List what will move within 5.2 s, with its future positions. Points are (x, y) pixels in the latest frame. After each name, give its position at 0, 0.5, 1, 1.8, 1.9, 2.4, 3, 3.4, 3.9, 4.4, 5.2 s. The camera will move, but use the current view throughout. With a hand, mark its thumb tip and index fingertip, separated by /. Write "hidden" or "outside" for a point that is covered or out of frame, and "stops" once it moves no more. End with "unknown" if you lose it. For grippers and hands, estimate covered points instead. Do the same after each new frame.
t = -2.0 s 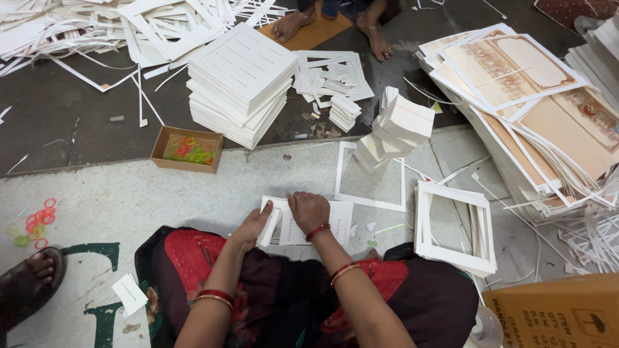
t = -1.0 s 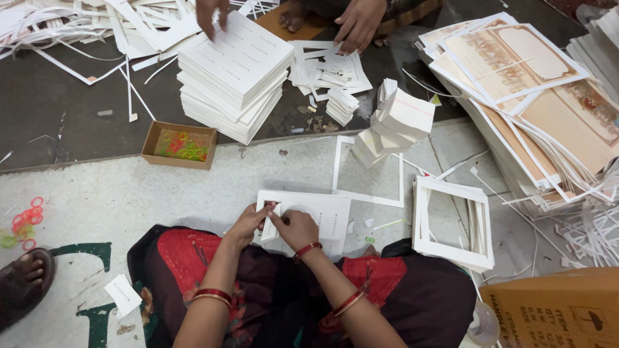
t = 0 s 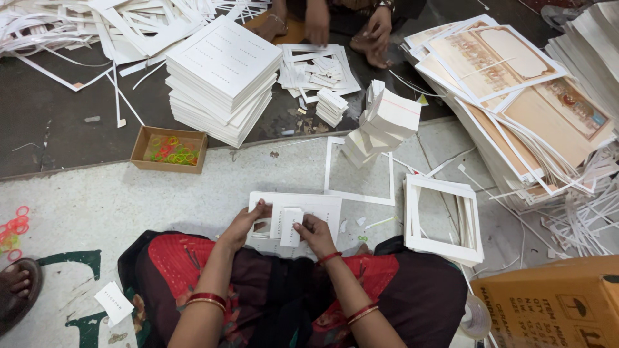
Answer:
stack of white die-cut sheets with frame border: (295, 223) (296, 223) (293, 222) (291, 224) (291, 224) (287, 227) (286, 223) (284, 222) (283, 230) (290, 225) (290, 225)
small bundle of white printed cards: (291, 227) (291, 228) (320, 198) (319, 198) (318, 198) (318, 190) (308, 187) (310, 187) (308, 193) (283, 220) (283, 229)
left hand: (262, 201)/(271, 210) (265, 200)/(275, 213) (263, 201)/(269, 207) (288, 204)/(289, 205) (290, 210)/(291, 210) (292, 219)/(291, 215) (293, 216)/(290, 211) (289, 205)/(292, 211) (295, 221)/(300, 225) (267, 208)/(274, 210) (265, 210)/(268, 216)
right hand: (296, 225)/(295, 227) (296, 226)/(295, 224) (325, 191)/(328, 191) (324, 193)/(326, 191) (323, 193)/(326, 192) (323, 185)/(325, 191) (314, 182)/(315, 190) (314, 187)/(316, 192) (313, 192)/(316, 199) (294, 209)/(298, 207) (288, 223)/(298, 223)

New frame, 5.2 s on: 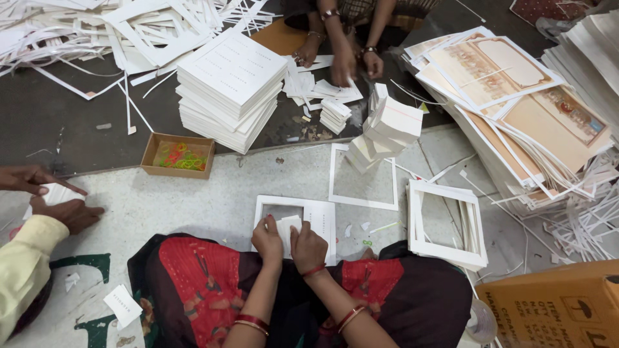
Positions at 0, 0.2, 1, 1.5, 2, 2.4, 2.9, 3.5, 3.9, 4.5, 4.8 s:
small bundle of white printed cards: (288, 233) (293, 230) (300, 229) (288, 222) (244, 191) (233, 203) (220, 216) stops
left hand: (270, 215)/(272, 221) (276, 214)/(280, 219) (267, 224)/(273, 218) (290, 223)/(288, 212) (252, 198)/(234, 182) (230, 203)/(218, 189) (314, 221)/(300, 221) (318, 214)/(314, 214) (322, 221)/(316, 216) (323, 225)/(317, 218) (326, 229)/(321, 223)
right hand: (293, 228)/(302, 227) (300, 224)/(308, 220) (312, 224)/(308, 216) (290, 236)/(300, 211) (284, 224)/(290, 195) (331, 221)/(339, 216) (324, 221)/(332, 222) (327, 217)/(324, 220) (329, 194)/(328, 205) (321, 197)/(325, 212) (306, 201)/(320, 215)

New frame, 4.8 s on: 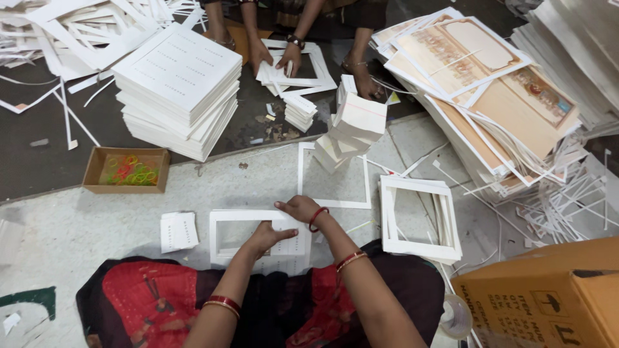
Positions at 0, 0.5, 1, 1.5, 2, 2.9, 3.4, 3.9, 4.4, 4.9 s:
small bundle of white printed cards: (286, 239) (289, 238) (293, 240) (282, 227) (293, 228) (294, 230) (257, 212) (249, 219) (248, 225) (173, 194)
left hand: (296, 233)/(292, 226) (298, 236)/(285, 222) (299, 240)/(297, 227) (295, 234)/(284, 218) (298, 236)/(297, 227) (295, 234)/(298, 223) (266, 215)/(261, 207) (241, 214)/(244, 207) (246, 215)/(248, 204) (177, 190)/(162, 177)
right hand: (275, 205)/(292, 217) (273, 211)/(291, 218) (272, 210)/(289, 225) (270, 210)/(288, 215) (279, 203)/(292, 214) (281, 261)/(280, 246) (283, 225)/(285, 212) (267, 225)/(272, 215) (257, 229)/(260, 213) (297, 223)/(301, 211)

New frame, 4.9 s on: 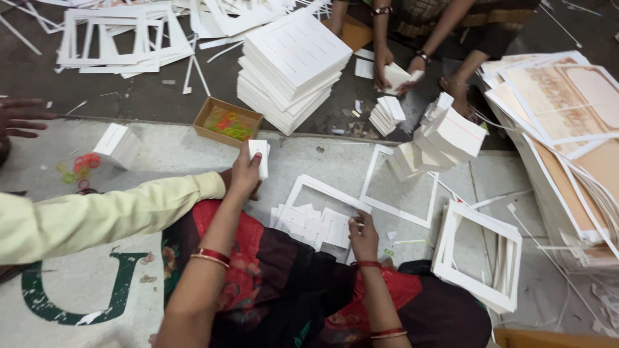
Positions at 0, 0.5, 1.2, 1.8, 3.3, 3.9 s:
small bundle of white printed cards: (258, 158) (275, 184) (264, 184) (264, 184) (264, 184) (269, 182)
left hand: (260, 155)/(251, 141) (273, 184)/(272, 168) (291, 210)/(288, 190) (325, 214)/(319, 188) (314, 213)/(313, 205) (265, 173)/(264, 169)
right hand: (352, 220)/(358, 211) (344, 230)/(349, 224) (328, 244)/(335, 212) (347, 224)/(351, 209) (321, 220)/(327, 210) (324, 228)/(331, 221)

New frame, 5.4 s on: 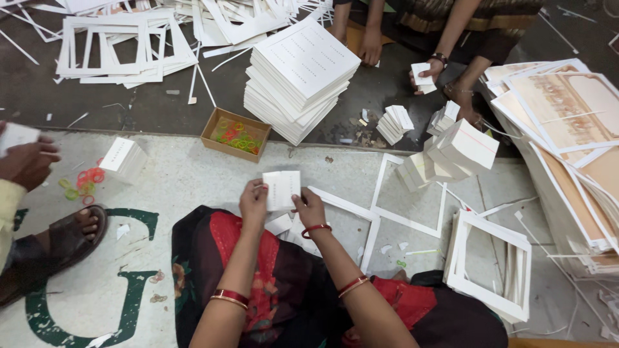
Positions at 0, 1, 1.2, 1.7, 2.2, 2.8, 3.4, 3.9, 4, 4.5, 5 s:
small bundle of white printed cards: (281, 190) (278, 192) (280, 188) (245, 181) (240, 190) stops
loose bunch of white printed cards: (298, 236) (298, 236) (298, 236) (298, 236) (298, 236) (299, 233) (297, 237) (306, 237) (311, 234) (320, 235) (338, 228)
left hand: (265, 185)/(265, 181) (281, 189)/(267, 171) (279, 202)/(269, 183) (248, 189)/(232, 167) (275, 225)/(271, 206) (302, 215)/(290, 200) (303, 218)/(291, 206) (305, 214)/(301, 203) (299, 211)/(293, 202) (311, 216)/(304, 203) (303, 203)/(287, 191)
right hand: (293, 196)/(292, 193) (347, 236)/(348, 231) (354, 246)/(355, 241) (358, 257)/(359, 251) (331, 241)/(333, 234) (298, 250)/(306, 213) (300, 253)/(304, 228) (306, 247)/(313, 225) (311, 240)/(322, 218) (322, 242)/(330, 222) (342, 229)/(353, 208)

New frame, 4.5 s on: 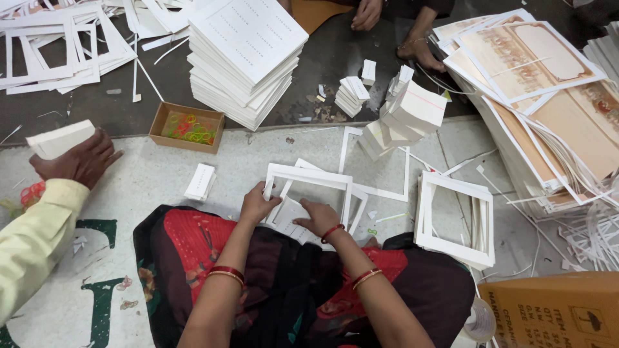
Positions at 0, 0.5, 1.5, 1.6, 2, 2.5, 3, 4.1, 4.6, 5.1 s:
loose bunch of white printed cards: (293, 217) (309, 207) (323, 245) (322, 250) (323, 254) (321, 246) (321, 247) (315, 252) stops
left hand: (281, 199)/(272, 188) (269, 187)/(251, 177) (318, 257)/(321, 240) (318, 263)/(320, 243) (315, 259)/(310, 230) (307, 240)/(300, 221) (306, 239)/(304, 222) (314, 255)/(316, 243) (312, 255)/(312, 245) (308, 265)/(314, 249)
right hand: (294, 222)/(301, 202) (311, 207)/(320, 185) (327, 255)/(342, 223) (326, 262)/(343, 230) (325, 261)/(334, 251) (335, 252)/(342, 244) (332, 251)/(340, 244) (335, 247)/(333, 237) (313, 259)/(331, 240) (327, 267)/(336, 239)

